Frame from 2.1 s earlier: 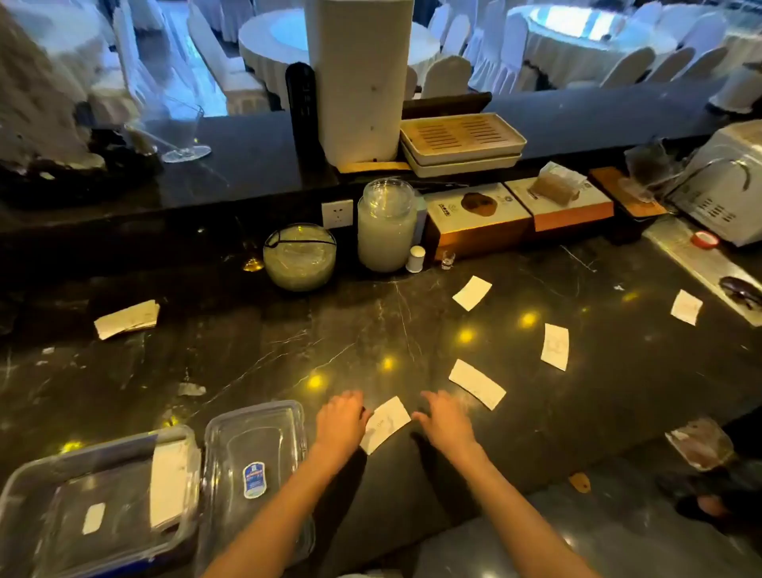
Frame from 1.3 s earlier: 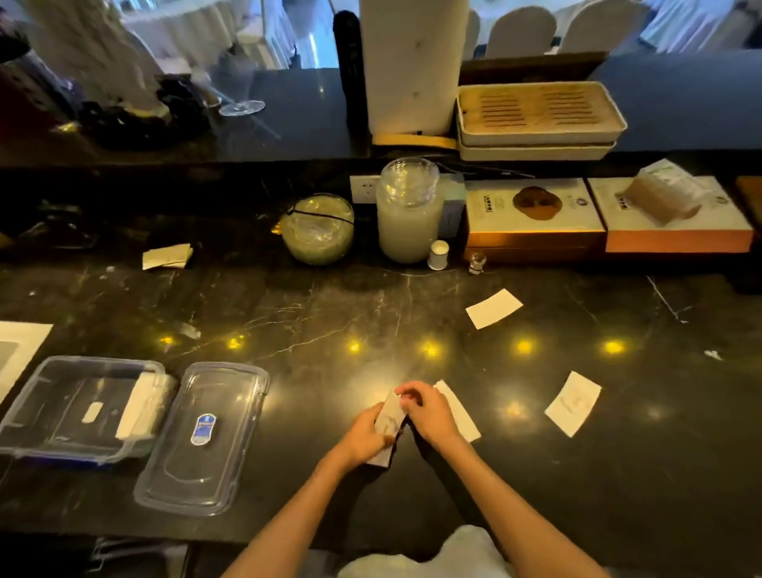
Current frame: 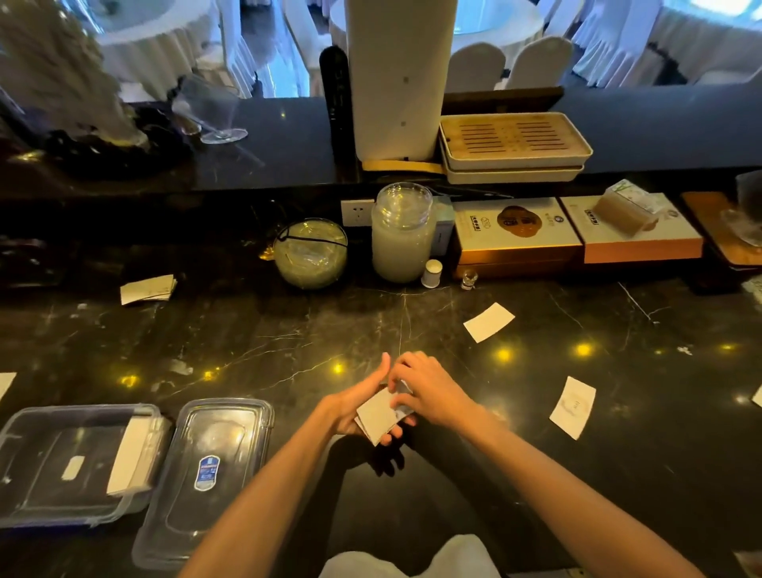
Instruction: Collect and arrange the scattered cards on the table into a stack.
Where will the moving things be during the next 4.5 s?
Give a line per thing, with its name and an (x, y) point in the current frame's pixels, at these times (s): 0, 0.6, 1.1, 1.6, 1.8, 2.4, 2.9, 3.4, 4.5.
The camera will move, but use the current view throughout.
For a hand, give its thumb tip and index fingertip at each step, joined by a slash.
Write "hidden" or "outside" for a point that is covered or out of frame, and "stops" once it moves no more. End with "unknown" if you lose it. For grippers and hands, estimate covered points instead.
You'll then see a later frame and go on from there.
white paper card stack: (371, 422) (470, 416) (513, 395) (545, 386) (575, 382) (596, 382) (509, 379) (420, 372) (371, 398)
white paper card: (574, 406) (568, 417) (529, 386) hidden hidden hidden hidden hidden hidden
white paper card: (758, 397) (758, 397) (758, 397) (758, 397) (758, 397) (758, 388) (509, 347) hidden hidden
white paper card: (488, 322) (488, 322) (488, 322) (488, 322) (488, 322) (488, 322) (488, 322) (488, 322) (446, 353)
left hand: (394, 358)/(417, 411) (483, 377)/(484, 387) (526, 362)/(509, 362) (550, 362)/(542, 357) (582, 360)/(572, 352) (604, 359)/(596, 355) (513, 342)/(503, 350) (419, 349)/(416, 350) (378, 366)/(374, 375)
right hand: (391, 399)/(389, 387) (585, 406)/(559, 386) (539, 387)/(542, 387) (613, 380)/(604, 378) (737, 379)/(737, 381) outside (534, 354)/(539, 353) (433, 368)/(430, 372) (442, 341)/(448, 332)

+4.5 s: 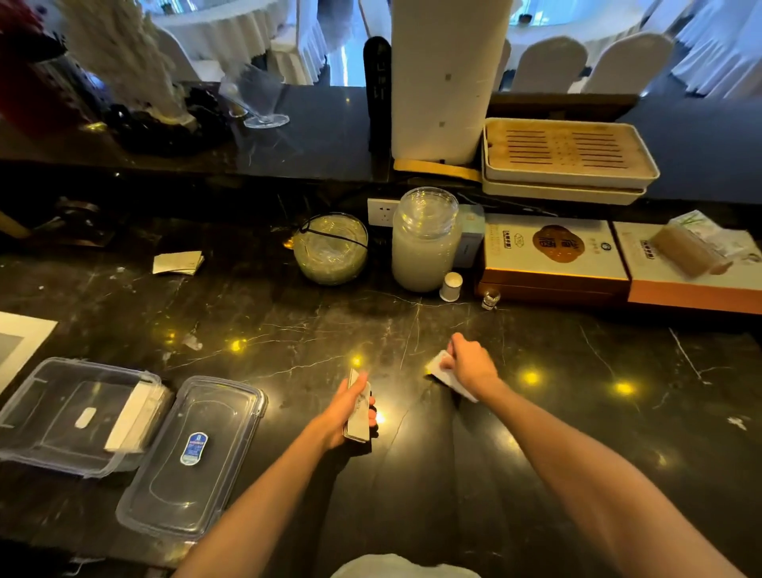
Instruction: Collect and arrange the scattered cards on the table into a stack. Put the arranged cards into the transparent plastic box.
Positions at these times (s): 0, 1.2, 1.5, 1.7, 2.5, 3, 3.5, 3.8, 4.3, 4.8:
white paper card stack: (358, 409) (286, 456) (257, 528) outside (25, 394) outside (91, 311) (149, 256) (185, 262) (175, 247)
left hand: (371, 377)/(367, 385) (298, 405)/(314, 412) (288, 475)/(310, 499) (244, 539)/(276, 530) (15, 412)/(41, 385) outside (72, 321)/(90, 289) (127, 255)/(138, 249) (169, 261)/(161, 254) (162, 255)/(157, 229)
right hand: (445, 362)/(454, 353) (249, 507)/(290, 458) (218, 555)/(296, 475) outside/(260, 519) outside/(26, 375) (0, 337)/outside (87, 320)/(108, 302) (160, 260)/(171, 243) (190, 262)/(205, 248) (185, 258)/(190, 240)

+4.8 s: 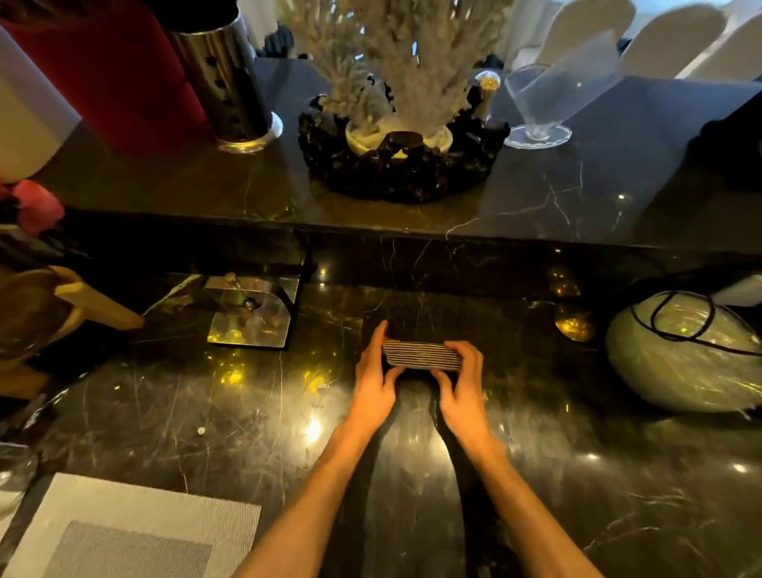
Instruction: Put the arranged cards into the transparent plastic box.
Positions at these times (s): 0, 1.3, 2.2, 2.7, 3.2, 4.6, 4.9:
white paper card stack: (421, 355) (416, 349) (416, 416) (431, 570) outside outside outside
left hand: (399, 368)/(386, 324) (396, 361)/(398, 327) (377, 440)/(392, 402) outside/(395, 539) outside outside outside
right hand: (439, 372)/(447, 343) (428, 371)/(431, 331) (441, 440)/(423, 403) outside/(434, 530) outside/(432, 574) outside outside

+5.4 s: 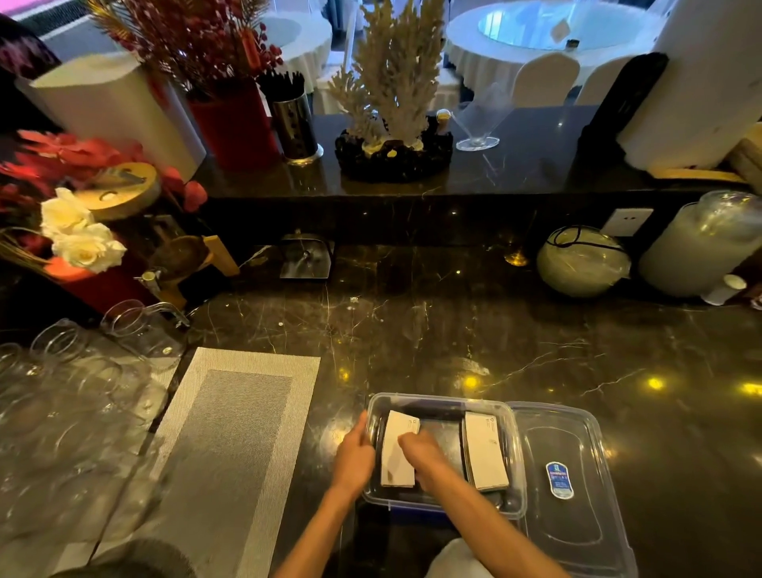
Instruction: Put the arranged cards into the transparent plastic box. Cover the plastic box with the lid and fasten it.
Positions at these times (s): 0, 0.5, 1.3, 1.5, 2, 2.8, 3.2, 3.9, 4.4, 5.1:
transparent lid with blue sticker: (560, 481) (560, 481) (560, 481) (560, 481) (560, 481) (572, 486) (601, 472) (470, 409) (441, 449) (440, 447)
left hand: (368, 443)/(370, 408) (370, 439)/(371, 410) (452, 433)/(456, 430) (476, 442)/(475, 435) (479, 445)/(473, 431) (573, 468)/(567, 399) (602, 451)/(579, 376) (403, 391)/(391, 385) (372, 433)/(369, 430) (376, 433)/(371, 433)
right hand: (404, 441)/(401, 436) (396, 441)/(393, 439) (506, 460)/(520, 422) (506, 467)/(514, 429) (516, 460)/(510, 435) (662, 535)/(643, 512) (684, 524)/(658, 492) (545, 427)/(532, 429) (511, 454)/(507, 454) (512, 453)/(509, 466)

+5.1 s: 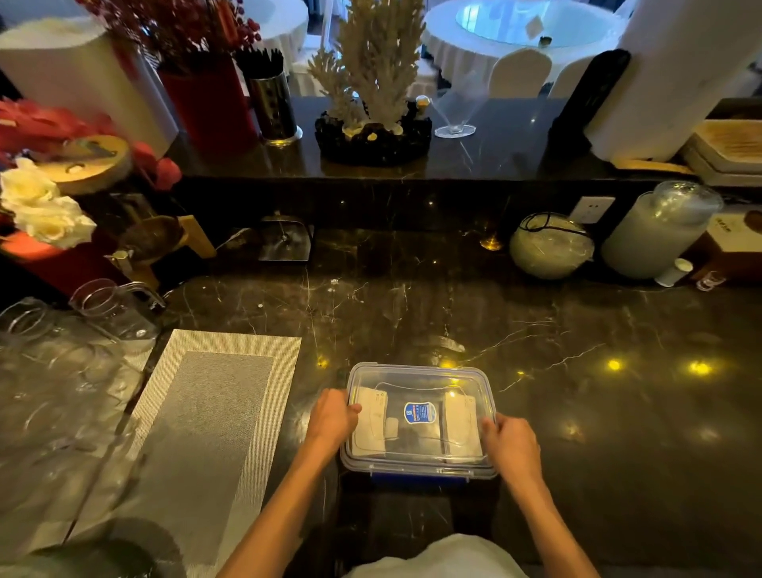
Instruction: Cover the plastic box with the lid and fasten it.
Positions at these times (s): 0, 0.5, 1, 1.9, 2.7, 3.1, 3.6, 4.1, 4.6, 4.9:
left hand: (358, 405)/(353, 405) (361, 406)/(354, 404) (362, 410)/(349, 388) (416, 374)/(400, 342) (416, 372)/(420, 356) stops
right hand: (486, 419)/(483, 431) (485, 418)/(485, 422) (484, 422)/(487, 424) (419, 413)/(441, 378) (420, 415)/(442, 379) (421, 412)/(443, 377) (419, 508)/(422, 441) (434, 488)/(429, 439) (432, 482)/(436, 435) (431, 480)/(436, 432)

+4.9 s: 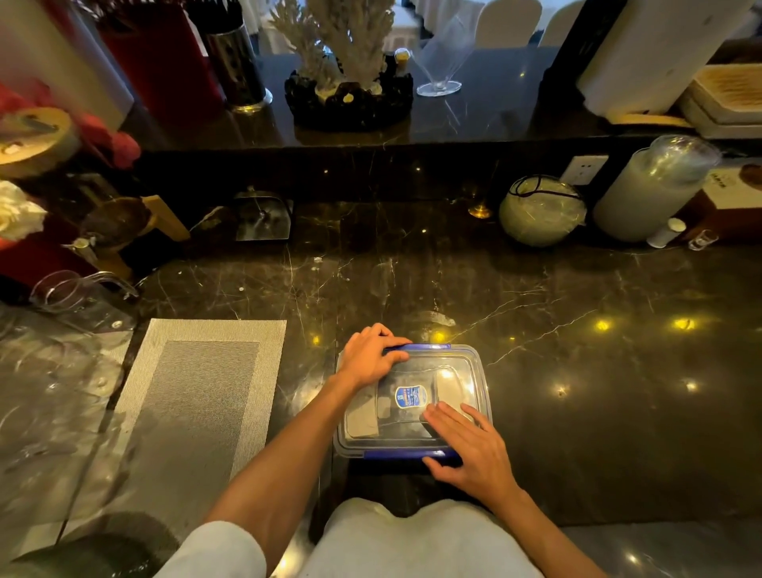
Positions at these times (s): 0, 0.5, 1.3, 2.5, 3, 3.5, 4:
white paper card stack: (361, 410) (361, 410) (364, 395) (363, 313) (363, 220) (363, 202) (363, 203)
thick stack of white cards: (452, 394) (452, 394) (459, 397) (441, 303) (426, 212) (424, 196) (424, 198)
transparent plastic box with blue latches: (412, 404) (412, 404) (414, 396) (406, 314) (398, 218) (397, 203) (397, 203)
transparent lid with blue sticker: (411, 398) (412, 398) (415, 390) (406, 305) (398, 210) (397, 197) (397, 199)
left hand: (406, 350)/(407, 337) (403, 347)/(408, 329) (348, 384)/(346, 373) (399, 364)/(383, 329) (390, 248)/(378, 227) (391, 235)/(378, 213) (391, 233)/(379, 213)
right hand: (424, 458)/(428, 411) (424, 422)/(425, 380) (513, 373)/(475, 370) (427, 345)/(431, 312) (413, 240)/(417, 217) (411, 225)/(417, 202) (411, 224)/(416, 202)

